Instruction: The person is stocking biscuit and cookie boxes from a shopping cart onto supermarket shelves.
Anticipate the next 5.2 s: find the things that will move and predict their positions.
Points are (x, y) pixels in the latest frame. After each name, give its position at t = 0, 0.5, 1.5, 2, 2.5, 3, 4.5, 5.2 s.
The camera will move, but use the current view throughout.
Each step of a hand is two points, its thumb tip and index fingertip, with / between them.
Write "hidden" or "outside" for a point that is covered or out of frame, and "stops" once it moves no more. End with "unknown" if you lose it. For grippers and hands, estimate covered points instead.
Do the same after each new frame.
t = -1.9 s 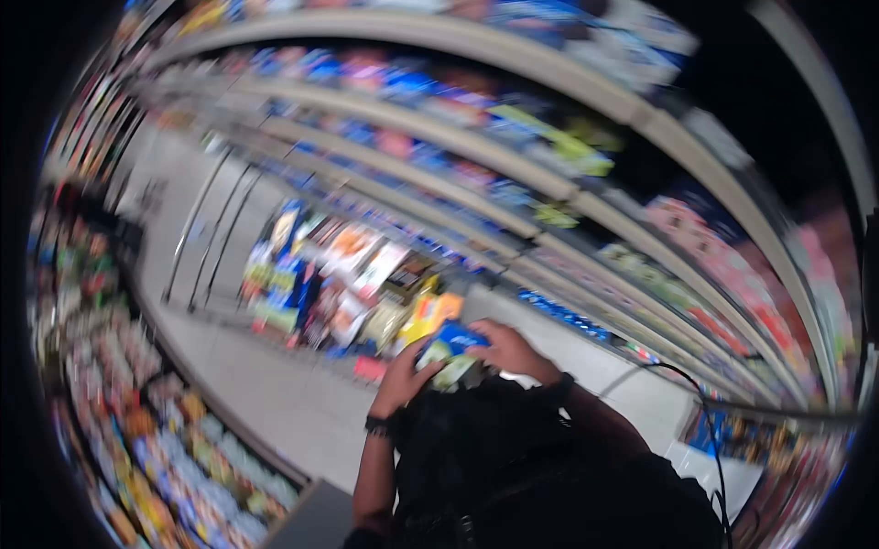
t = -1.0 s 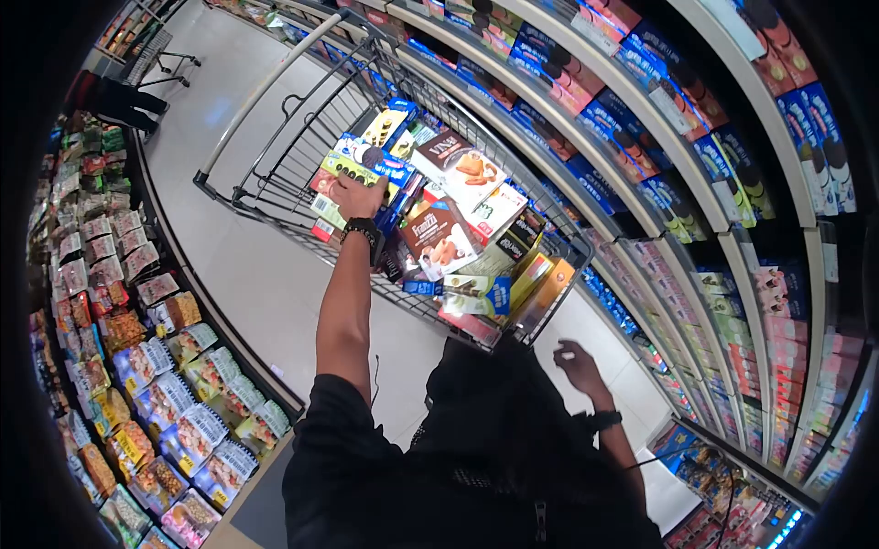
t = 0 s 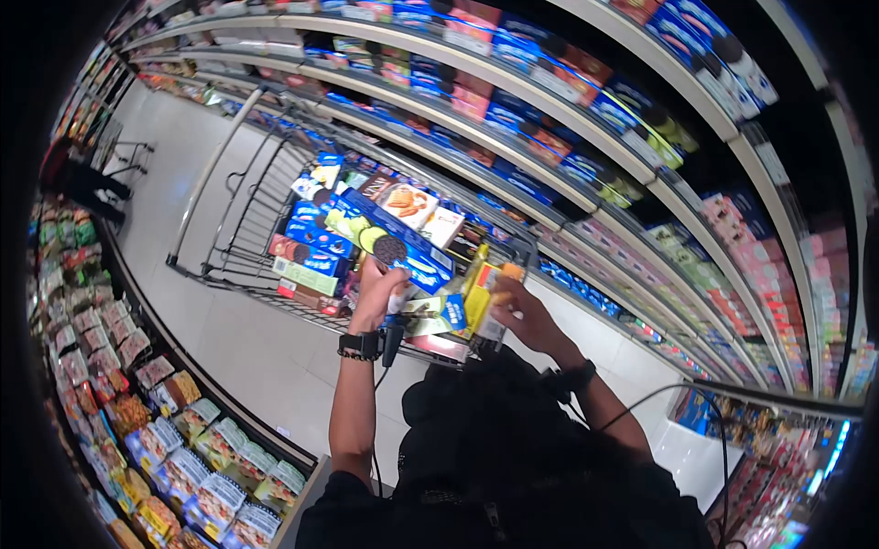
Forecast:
small pale green and blue wafer box: (435, 314) (435, 314) (435, 314) (435, 314) (432, 294) stops
blue and lime green Oreo box: (383, 242) (585, 261) (611, 182) (591, 172) stops
left hand: (405, 269)/(393, 245) (548, 280)/(560, 244) (598, 162)/(595, 141) (565, 206)/(562, 179) (474, 310)/(470, 287) (472, 316)/(466, 293) (467, 321)/(456, 301) (418, 319)/(407, 299)
right hand: (494, 313)/(498, 281) (599, 261)/(604, 238) (637, 197)/(642, 192) (626, 184)/(635, 173) (637, 192)/(643, 189) (640, 192)/(642, 191) (612, 197)/(613, 201) (614, 206)/(626, 199)

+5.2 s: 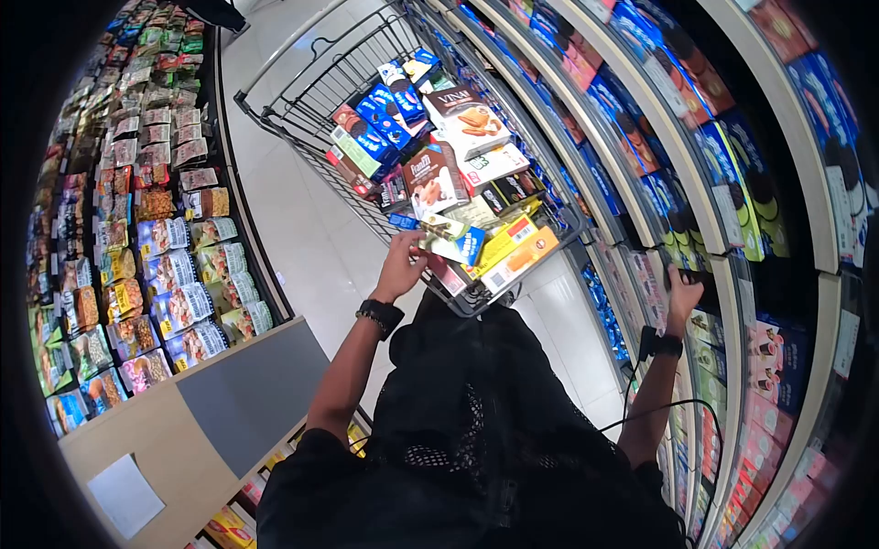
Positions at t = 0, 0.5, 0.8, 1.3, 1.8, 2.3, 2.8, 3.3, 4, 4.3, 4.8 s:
small pale green and blue wafer box: (452, 240) (478, 229) stops
blue and white Oreo box: (402, 93) (402, 93) (414, 76) (691, 115) hidden hidden hidden hidden hidden hidden hidden
blue and brown chocolate Oreo box: (380, 118) (380, 118) (380, 118) (380, 118) (380, 118) (380, 118) (380, 118) (380, 118) (398, 115) (477, 10) hidden
left hand: (424, 252)/(424, 228) (428, 111)/(401, 107) (420, 105)/(413, 109) (536, 83)/(635, 37) unknown
right hand: (678, 268)/(695, 271) (634, 353)/(664, 348) (598, 370)/(613, 360) (686, 228)/(752, 195) unknown

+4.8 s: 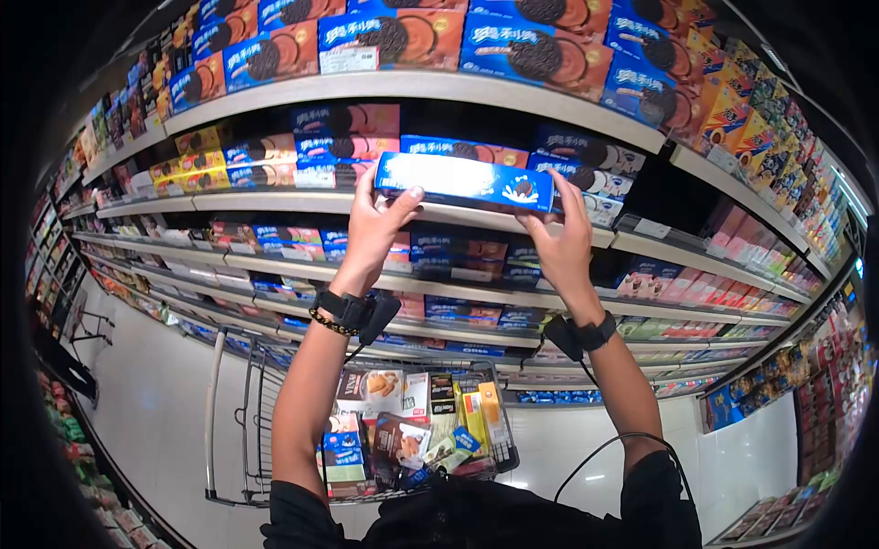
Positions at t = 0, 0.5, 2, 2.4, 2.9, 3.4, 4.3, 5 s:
blue and brown chocolate Oreo box: (464, 183) (462, 141) stops
blue and cream Oreo box: (327, 427) (327, 427) (327, 427) (327, 427) (327, 427) (310, 411) (300, 431) (325, 416)
metal shopping cart: (368, 425) (368, 425) (368, 425) (368, 425) (351, 433) (350, 417) (341, 430) (304, 424)
left hand: (419, 190)/(396, 163) (409, 157)/(389, 130) (388, 189)/(380, 176) (344, 486)/(337, 475) (315, 496)/(313, 494) (334, 438)/(332, 425) (319, 440)/(317, 424) (350, 436)/(350, 412)
right hand: (522, 214)/(549, 170) (507, 163)/(538, 132) (518, 189)/(523, 164) (520, 441)/(525, 423) (504, 477)/(511, 452) (499, 492)/(505, 473) (474, 493)/(470, 485) (432, 458)/(426, 453)

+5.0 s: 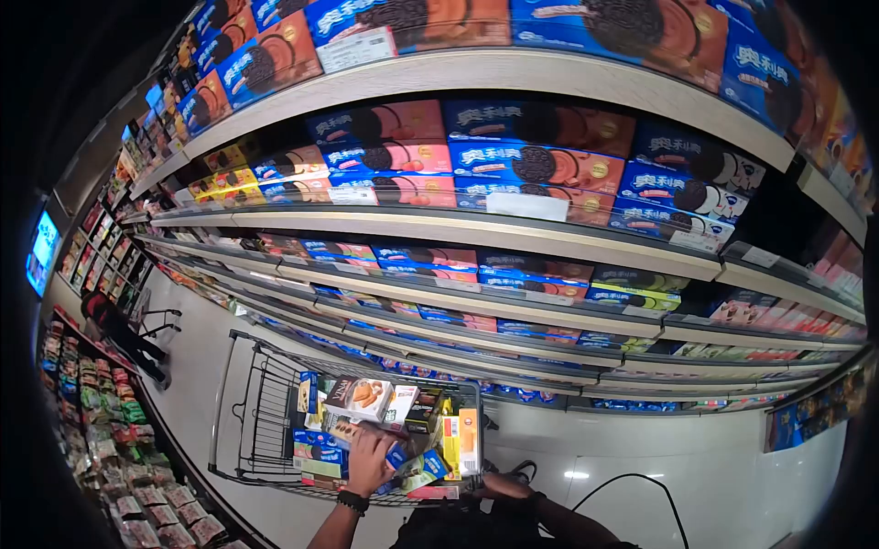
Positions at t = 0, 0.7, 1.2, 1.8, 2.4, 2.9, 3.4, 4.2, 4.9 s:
blue and cream Oreo box: (365, 441) (279, 295) (377, 339) (451, 351) (376, 309) (243, 210) (250, 163) (267, 158) (269, 150)
metal shopping cart: (353, 428) (313, 402) stops
left hand: (390, 462)/(391, 440) (310, 332)/(308, 311) (284, 199)/(285, 142) (303, 189)/(308, 187) (270, 202)/(263, 158) (228, 227)/(234, 206) (227, 186)/(232, 173) (248, 174)/(247, 165) (251, 165)/(246, 163)
right hand: (475, 487)/(471, 477) (319, 344)/(325, 311) (413, 334)/(432, 316) (490, 342)/(503, 329) (417, 305)/(440, 282) (249, 221)/(275, 180) (266, 167)/(285, 134) (286, 157)/(297, 133) (289, 152)/(289, 132)

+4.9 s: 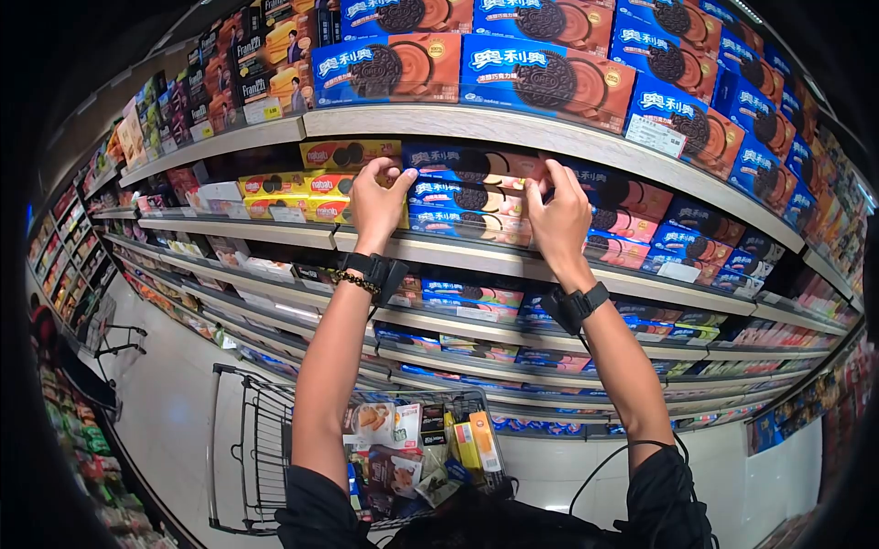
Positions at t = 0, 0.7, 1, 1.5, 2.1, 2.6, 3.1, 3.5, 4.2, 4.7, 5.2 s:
blue and pink Oreo box: (342, 476) (342, 476) (327, 474) (326, 442) (437, 429) (525, 386) (590, 306) (580, 296) (578, 298) (587, 296) (587, 296)
left hand: (411, 172)/(393, 167) (304, 406)/(301, 397) (318, 485)/(318, 466) (336, 453)/(327, 440) (435, 455)/(433, 419) (479, 402)/(477, 364) (542, 307)/(533, 282) (541, 288)/(526, 273) (544, 300)/(525, 293) (538, 302)/(522, 285) (507, 312)/(495, 266)
right hand: (534, 183)/(545, 162) (527, 408)/(521, 401) (512, 480)/(508, 474) (503, 471)/(497, 464) (444, 447)/(450, 404) (557, 396)/(570, 371) (617, 318)/(630, 298) (612, 299)/(617, 290) (609, 312)/(611, 299) (632, 318)/(634, 308) (640, 322)/(648, 324)

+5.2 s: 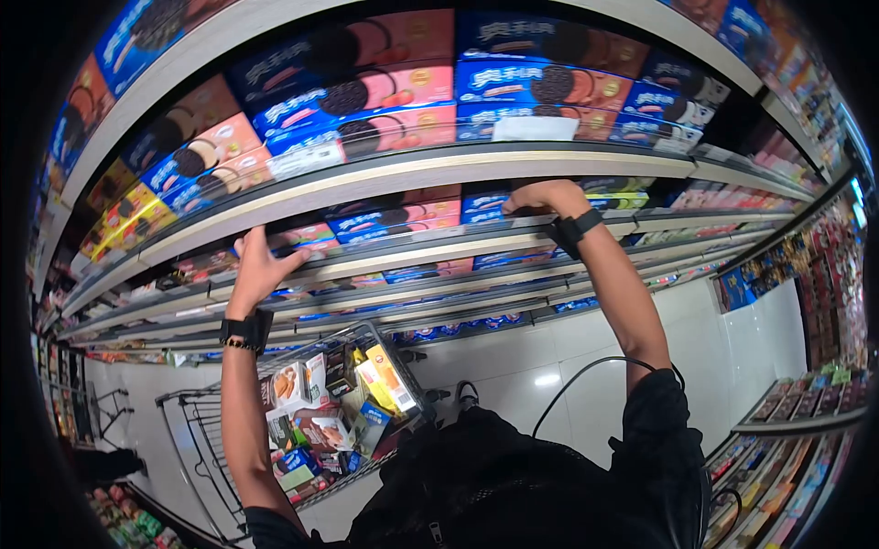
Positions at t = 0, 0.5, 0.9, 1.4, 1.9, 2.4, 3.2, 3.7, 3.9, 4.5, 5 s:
blue, pink and green Oreo box: (295, 469) (295, 469) (295, 469) (295, 469) (295, 469) (295, 469) (295, 469) (295, 470) (286, 449) (234, 351) (234, 272)
left hand: (300, 260)/(270, 213) (283, 283)/(247, 231) (286, 293)/(250, 234) (287, 292)/(253, 233) (282, 300)/(247, 245) (285, 307)/(252, 255) (273, 454)/(262, 443) (307, 479)/(299, 448) (299, 473)/(292, 446) (212, 343)/(225, 330) (222, 285)/(200, 262)
right hand: (499, 210)/(517, 209) (568, 217)/(577, 189) (608, 200)/(611, 180) (607, 200)/(611, 184) (603, 205)/(607, 198) (597, 206)/(600, 204) (539, 377)/(525, 355) (491, 435)/(482, 419) (475, 436)/(469, 420) (285, 350)/(291, 309) (280, 271)/(296, 224)

